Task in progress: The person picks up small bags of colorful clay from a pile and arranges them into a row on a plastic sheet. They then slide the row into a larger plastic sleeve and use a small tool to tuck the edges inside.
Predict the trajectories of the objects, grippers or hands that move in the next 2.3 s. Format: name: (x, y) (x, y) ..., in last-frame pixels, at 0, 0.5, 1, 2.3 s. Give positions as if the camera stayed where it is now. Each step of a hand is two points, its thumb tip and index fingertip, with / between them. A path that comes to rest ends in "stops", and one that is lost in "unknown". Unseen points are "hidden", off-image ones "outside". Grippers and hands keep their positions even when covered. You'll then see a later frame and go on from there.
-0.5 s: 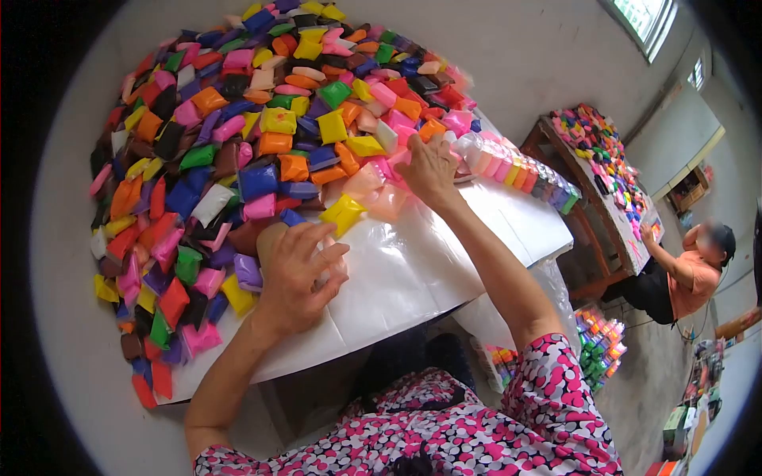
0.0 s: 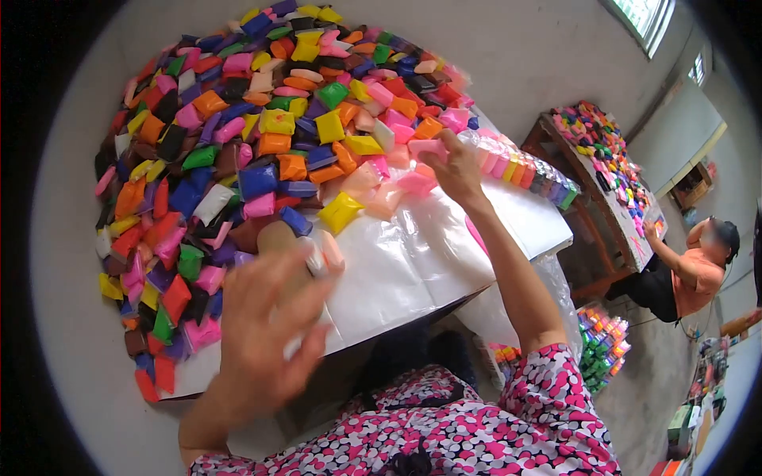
pink clay bag: (427, 149) (438, 258) (435, 264) (431, 267)
left hand: (311, 327)/(323, 289) (425, 275)/(416, 261) (420, 275)/(414, 275) (416, 290)/(410, 289)
right hand: (419, 152)/(431, 146) (438, 231)/(425, 237) (444, 235)/(436, 240) (444, 291)/(452, 287)

